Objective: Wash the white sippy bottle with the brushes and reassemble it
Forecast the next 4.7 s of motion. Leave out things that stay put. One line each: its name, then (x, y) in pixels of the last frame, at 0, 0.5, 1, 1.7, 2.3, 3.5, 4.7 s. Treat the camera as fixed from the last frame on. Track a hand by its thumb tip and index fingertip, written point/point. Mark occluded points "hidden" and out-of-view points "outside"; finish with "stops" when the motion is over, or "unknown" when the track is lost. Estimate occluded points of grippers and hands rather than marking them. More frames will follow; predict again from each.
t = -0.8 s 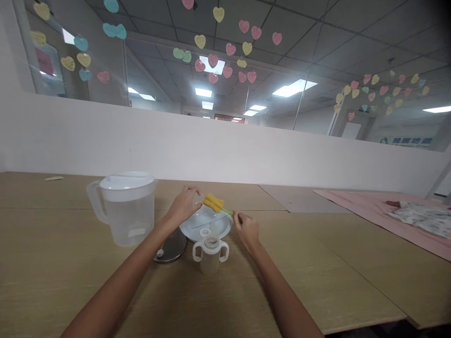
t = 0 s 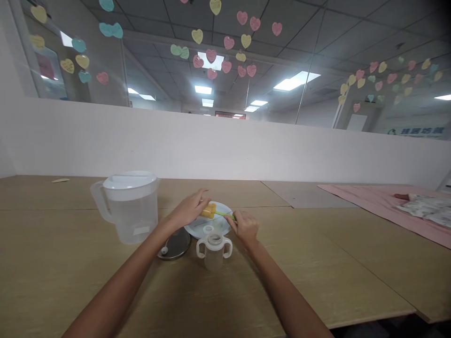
clear dome cap: (202, 210) (202, 201) (189, 205) hidden hidden (168, 226) (168, 226)
left hand: (210, 198)/(210, 192) (213, 202)/(213, 198) (188, 214)/(196, 200) (172, 217)/(173, 220) (189, 215)/(196, 212) (200, 208)/(199, 191) (192, 208)/(199, 197)

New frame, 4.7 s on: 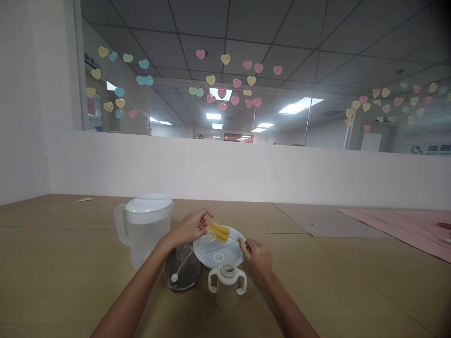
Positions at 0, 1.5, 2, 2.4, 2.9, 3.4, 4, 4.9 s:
yellow sponge brush with green handle: (224, 234) (232, 228) (238, 224) (239, 227) (244, 220) (242, 222) (238, 226) (241, 221)
clear silicone nipple: (211, 237) (193, 269) stops
white screw collar ring: (218, 257) hidden (224, 228) (231, 223) (230, 218) (226, 220) (221, 219) (212, 217)
left hand: (207, 233)/(213, 221) (222, 258)/(216, 262) (224, 222)/(219, 235) (230, 223)/(228, 229) (228, 222)/(229, 224) (228, 220)/(228, 207) (230, 222)/(225, 217) (216, 221)/(212, 219)
right hand: (241, 240)/(246, 250) (249, 235)/(254, 248) (253, 233)/(253, 246) (251, 235)/(255, 247) (258, 232)/(257, 245) (256, 234)/(254, 247) (250, 238)/(248, 251) (256, 233)/(259, 244)

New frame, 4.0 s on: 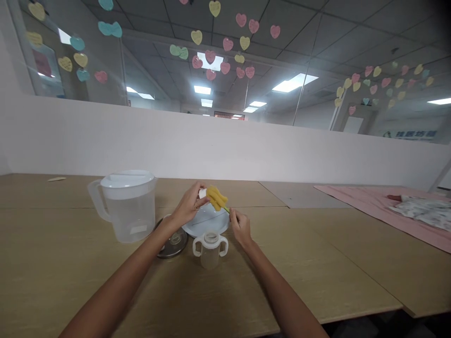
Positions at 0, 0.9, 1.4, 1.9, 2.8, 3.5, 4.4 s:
yellow sponge brush with green handle: (221, 201) (224, 197) (219, 202) (216, 204) (225, 194) (200, 182) (229, 189)
white two-handled sippy bottle: (210, 250) (210, 250) (210, 250) (210, 250) (213, 250) (190, 193) (188, 198)
white screw collar ring: (202, 193) (192, 191) (169, 231) (172, 239) stops
left hand: (211, 196)/(207, 192) (198, 195)/(194, 194) (172, 238)/(179, 224) unknown
right hand: (232, 210)/(229, 222) (237, 206)/(240, 216) (235, 210)/(239, 220) (233, 210)/(237, 220) (243, 210)/(240, 210) (221, 180)/(231, 192) (244, 191)/(249, 197)

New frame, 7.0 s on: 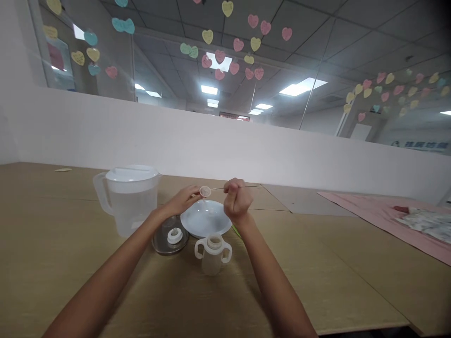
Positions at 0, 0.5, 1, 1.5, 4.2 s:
thin wire straw brush: (236, 187) (240, 194) (226, 188) (224, 183) (218, 169)
left hand: (204, 195)/(205, 198) (209, 194)/(210, 200) (207, 196)/(208, 201) (214, 200)/(212, 207) (210, 191)/(212, 194)
right hand: (229, 185)/(222, 191) (233, 190)/(225, 194) (228, 186)/(223, 192) (219, 185)/(217, 196) (229, 163)/(231, 140)

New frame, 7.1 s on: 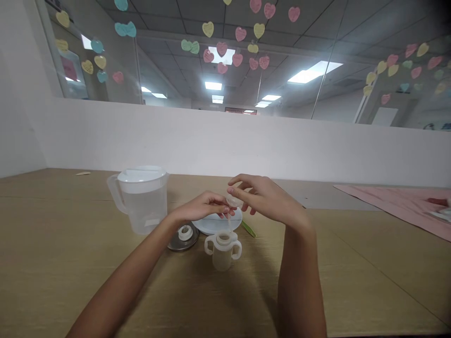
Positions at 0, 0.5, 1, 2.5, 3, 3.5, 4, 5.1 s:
clear silicone nipple: hidden hidden hidden hidden (222, 186) (234, 175) (235, 192) (227, 221)
white screw collar ring: (185, 232) (185, 232) (185, 232) hidden (219, 192) (229, 186) (234, 205) (225, 228)
weighted straw with round disc: (230, 211) (225, 216) (223, 236) (223, 236) (223, 236) hidden hidden hidden
left hand: (232, 210)/(237, 215) (228, 218)/(231, 222) (190, 224)/(192, 223) (217, 207)/(209, 212) (221, 201)/(213, 202) (230, 235)/(232, 241) (221, 235)/(219, 230) (222, 238)/(220, 216)
right hand: (230, 189)/(228, 191) (224, 201)/(225, 191) (222, 204)/(221, 193) (212, 193)/(209, 193) (214, 185)/(216, 187) (226, 170)/(224, 186) (226, 199)/(226, 194) (230, 221)/(225, 225)

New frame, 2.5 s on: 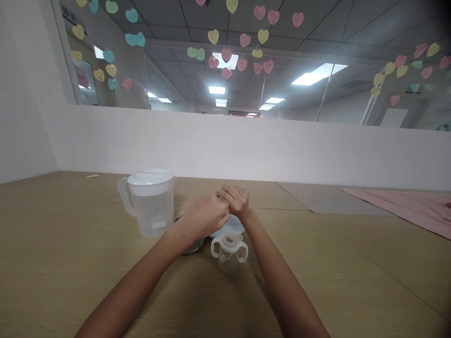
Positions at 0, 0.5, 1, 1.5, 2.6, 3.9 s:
clear silicone nipple: hidden (230, 190) (241, 178) (243, 196) (235, 225) (222, 231)
white screw collar ring: hidden (226, 195) (237, 189) (242, 208) (233, 232) (221, 238)
left hand: (225, 210)/(217, 215) (229, 204)/(221, 206) (239, 239)/(241, 245) (230, 238)/(227, 233) (230, 241)/(228, 220) (231, 251)/(218, 228)
right hand: (219, 196)/(216, 196) (221, 188)/(223, 190) (233, 174)/(231, 189) (234, 202)/(234, 197) (238, 224)/(233, 228) (217, 228)/(214, 225)

